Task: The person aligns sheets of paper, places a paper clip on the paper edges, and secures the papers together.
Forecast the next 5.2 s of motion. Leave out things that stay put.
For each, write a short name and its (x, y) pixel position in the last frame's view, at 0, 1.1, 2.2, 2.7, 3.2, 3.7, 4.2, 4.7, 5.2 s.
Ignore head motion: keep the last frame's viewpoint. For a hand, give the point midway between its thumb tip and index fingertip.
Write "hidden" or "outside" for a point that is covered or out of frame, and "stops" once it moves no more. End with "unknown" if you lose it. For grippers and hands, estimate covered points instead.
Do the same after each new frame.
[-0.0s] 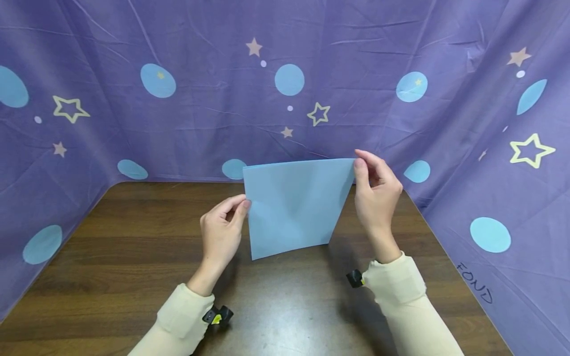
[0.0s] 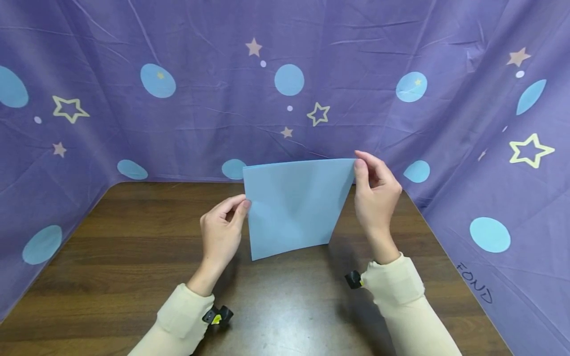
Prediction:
right hand: (351, 157) (347, 175) (345, 185) (345, 185) (343, 188) (340, 197) (338, 205) (335, 213) (332, 218)

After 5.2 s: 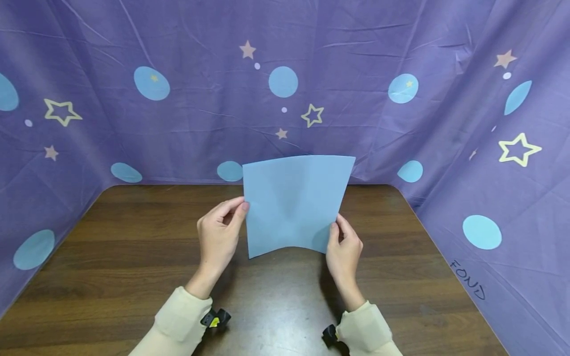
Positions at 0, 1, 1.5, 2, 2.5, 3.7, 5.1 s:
right hand: (327, 218) (337, 192) (335, 193) (335, 195) (337, 194) (335, 193) (328, 206)

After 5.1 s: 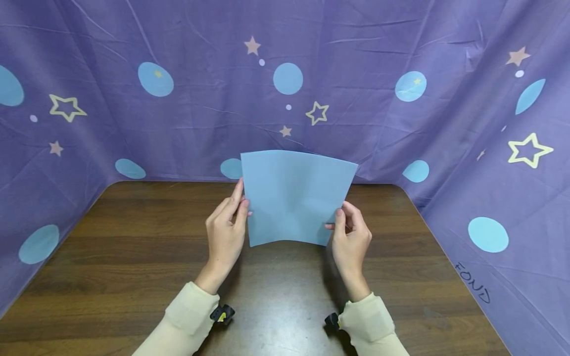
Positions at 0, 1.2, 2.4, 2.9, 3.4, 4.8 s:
left hand: (238, 190) (240, 196) (242, 203) (244, 208) stops
right hand: (332, 206) (329, 213) (327, 217) (326, 218) stops

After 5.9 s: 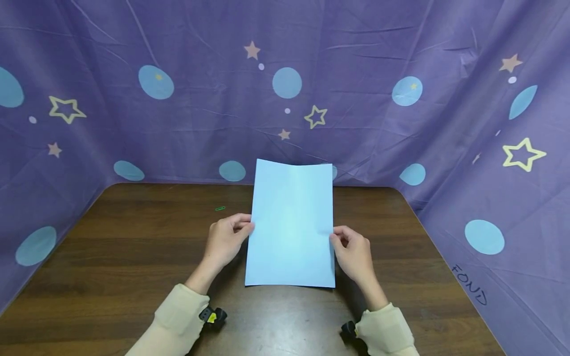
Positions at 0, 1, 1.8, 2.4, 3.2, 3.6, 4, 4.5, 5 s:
stack of light blue paper sheets: (292, 225) (287, 240) (287, 248) stops
left hand: (248, 221) (244, 231) (245, 238) (245, 241) stops
right hand: (324, 234) (318, 243) (317, 249) (317, 251) (314, 239) (312, 228) stops

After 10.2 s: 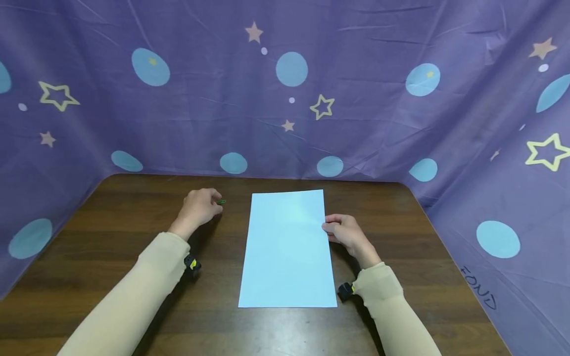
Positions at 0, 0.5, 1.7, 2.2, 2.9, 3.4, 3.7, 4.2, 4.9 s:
small green paper clip: (222, 202) (222, 202) (224, 202) (223, 199) (225, 202) (234, 204) (240, 205) (245, 206) (247, 206)
left hand: (215, 203) (212, 203) (213, 203) (213, 199) (215, 202) (225, 203) (231, 205) (236, 205) (239, 205)

